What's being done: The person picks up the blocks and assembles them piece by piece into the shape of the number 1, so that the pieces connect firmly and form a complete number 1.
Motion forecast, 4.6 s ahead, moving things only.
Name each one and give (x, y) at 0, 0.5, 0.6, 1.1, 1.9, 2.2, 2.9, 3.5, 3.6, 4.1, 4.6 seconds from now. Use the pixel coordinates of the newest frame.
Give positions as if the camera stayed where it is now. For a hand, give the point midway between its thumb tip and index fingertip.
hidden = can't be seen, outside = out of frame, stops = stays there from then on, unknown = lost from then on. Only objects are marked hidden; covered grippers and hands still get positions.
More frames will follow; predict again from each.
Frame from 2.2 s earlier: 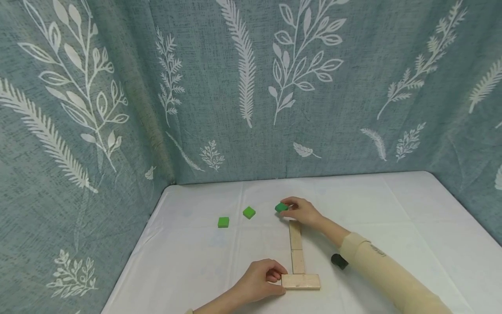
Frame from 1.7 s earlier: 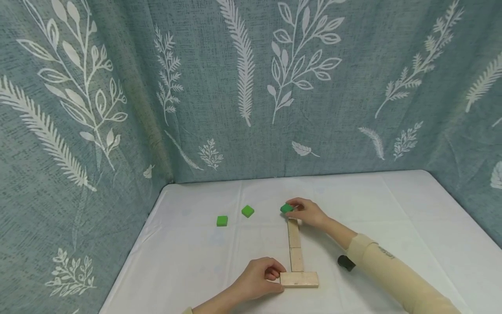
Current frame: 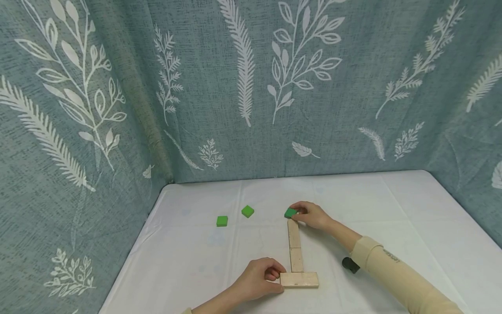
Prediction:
left hand: (274, 277) (274, 277) (274, 277) (274, 277) (275, 268) (269, 253) (241, 221) (217, 210) (215, 210) (213, 215) (214, 217)

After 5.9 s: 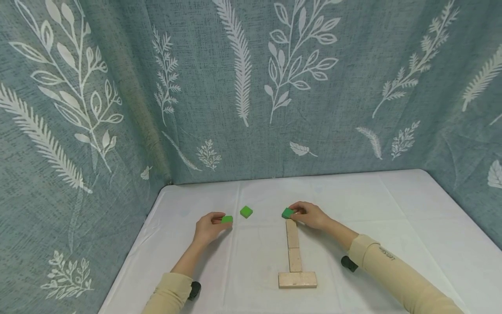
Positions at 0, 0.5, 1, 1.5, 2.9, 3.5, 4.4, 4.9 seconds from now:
light green square block: (227, 219) (239, 217) (256, 215) (269, 214) (279, 218) stops
left hand: (218, 217) (231, 216) (247, 213) (260, 212) (270, 216) (270, 215) stops

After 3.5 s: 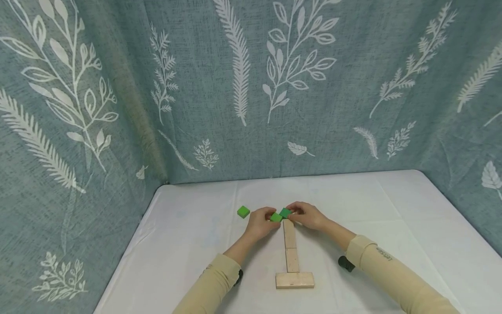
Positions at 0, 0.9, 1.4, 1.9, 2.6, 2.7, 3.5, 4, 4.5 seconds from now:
left hand: (267, 215) (267, 214) (264, 213) (260, 209) (242, 205) (240, 205) (231, 206) (234, 209) (234, 209)

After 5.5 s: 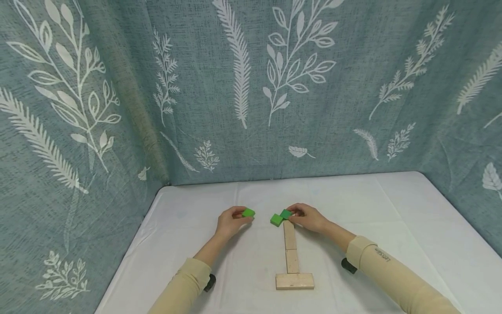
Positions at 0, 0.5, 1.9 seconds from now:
light green square block: (249, 213) (254, 215) (267, 223)
left hand: (239, 212) (244, 213) (258, 222)

